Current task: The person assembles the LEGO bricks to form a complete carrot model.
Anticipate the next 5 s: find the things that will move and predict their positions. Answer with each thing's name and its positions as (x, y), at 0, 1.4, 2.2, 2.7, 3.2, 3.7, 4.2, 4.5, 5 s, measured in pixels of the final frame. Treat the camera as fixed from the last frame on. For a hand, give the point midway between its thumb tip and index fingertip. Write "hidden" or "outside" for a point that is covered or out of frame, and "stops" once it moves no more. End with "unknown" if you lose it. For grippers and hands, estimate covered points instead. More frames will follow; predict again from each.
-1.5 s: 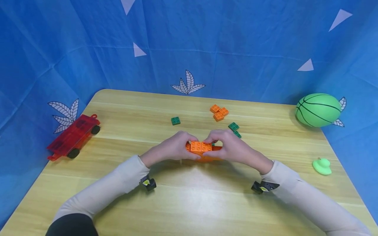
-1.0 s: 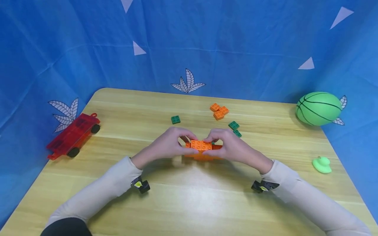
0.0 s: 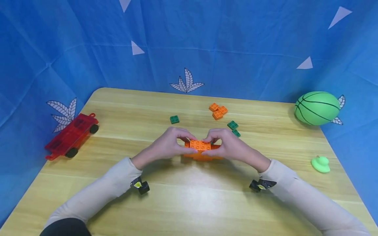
small orange LEGO brick: (217, 115) (218, 116) (219, 119) (220, 132) (217, 146) stops
right hand: (204, 151) (219, 116) (218, 120) (219, 133) (215, 148) (214, 149) stops

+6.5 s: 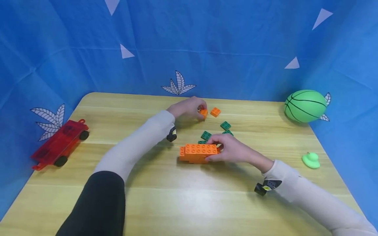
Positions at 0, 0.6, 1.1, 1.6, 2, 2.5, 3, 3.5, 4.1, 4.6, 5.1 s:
small orange LEGO brick: (203, 114) (190, 127) (191, 140) (191, 143) stops
left hand: (206, 116) (196, 128) (196, 142) (196, 146) (195, 145) (195, 147) stops
right hand: (207, 154) (206, 153) (206, 153) (203, 153) (200, 149) (203, 154) (203, 153) (203, 153) (203, 154) (210, 133) (219, 110)

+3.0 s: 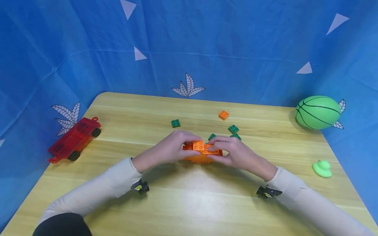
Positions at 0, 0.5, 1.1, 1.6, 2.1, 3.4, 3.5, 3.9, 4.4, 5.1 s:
small orange LEGO brick: (224, 115) (224, 115) (224, 115) (224, 115) (224, 115) (219, 125) (217, 132) (210, 145) stops
right hand: (210, 155) (210, 155) (210, 156) (217, 135) (227, 113) (218, 127) (216, 133) (208, 148) stops

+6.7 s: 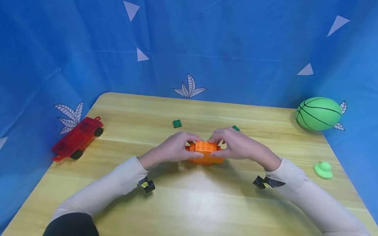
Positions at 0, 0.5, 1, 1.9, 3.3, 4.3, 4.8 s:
left hand: (205, 151) (207, 147) (202, 151) (183, 121) (181, 127) (188, 125) (210, 148)
right hand: (210, 151) (210, 149) (214, 154) (214, 155) (213, 153) (230, 131) (234, 131)

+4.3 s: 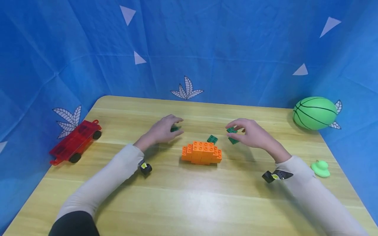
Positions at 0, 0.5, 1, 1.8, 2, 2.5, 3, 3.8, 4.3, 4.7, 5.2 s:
small green LEGO brick: (232, 130) (232, 129) (222, 130) (213, 145) (213, 146) (213, 147) (213, 147) (213, 147) (213, 147) (214, 146) (213, 150)
small green LEGO brick: (212, 140) (212, 140) (212, 140) (212, 140) (212, 140) (212, 140) (212, 140) (212, 137) (215, 130) (209, 128) (200, 134)
left hand: (186, 126) (207, 148) stops
right hand: (227, 132) (231, 132) (221, 132) (212, 147) (212, 148) (211, 149) (217, 135) (213, 140) (214, 131) (208, 130) (199, 136)

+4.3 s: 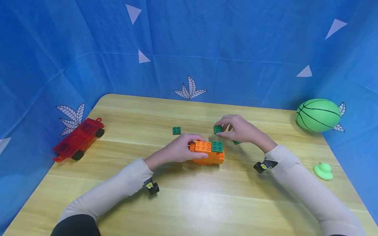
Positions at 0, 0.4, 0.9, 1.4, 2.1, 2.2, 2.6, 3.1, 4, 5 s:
small green LEGO brick: (219, 130) (213, 128) (204, 133) (200, 139) (196, 143) stops
small green LEGO brick: (237, 142) (237, 142) (237, 142) (237, 142) (237, 142) (237, 142) (237, 142) (237, 142) (237, 142) (220, 130)
left hand: (209, 150) (208, 151) (209, 150) (197, 150) (193, 151) stops
right hand: (217, 131) (211, 130) (203, 136) (199, 141) (197, 147) (196, 147) (196, 148) (197, 148) (236, 138) (218, 133)

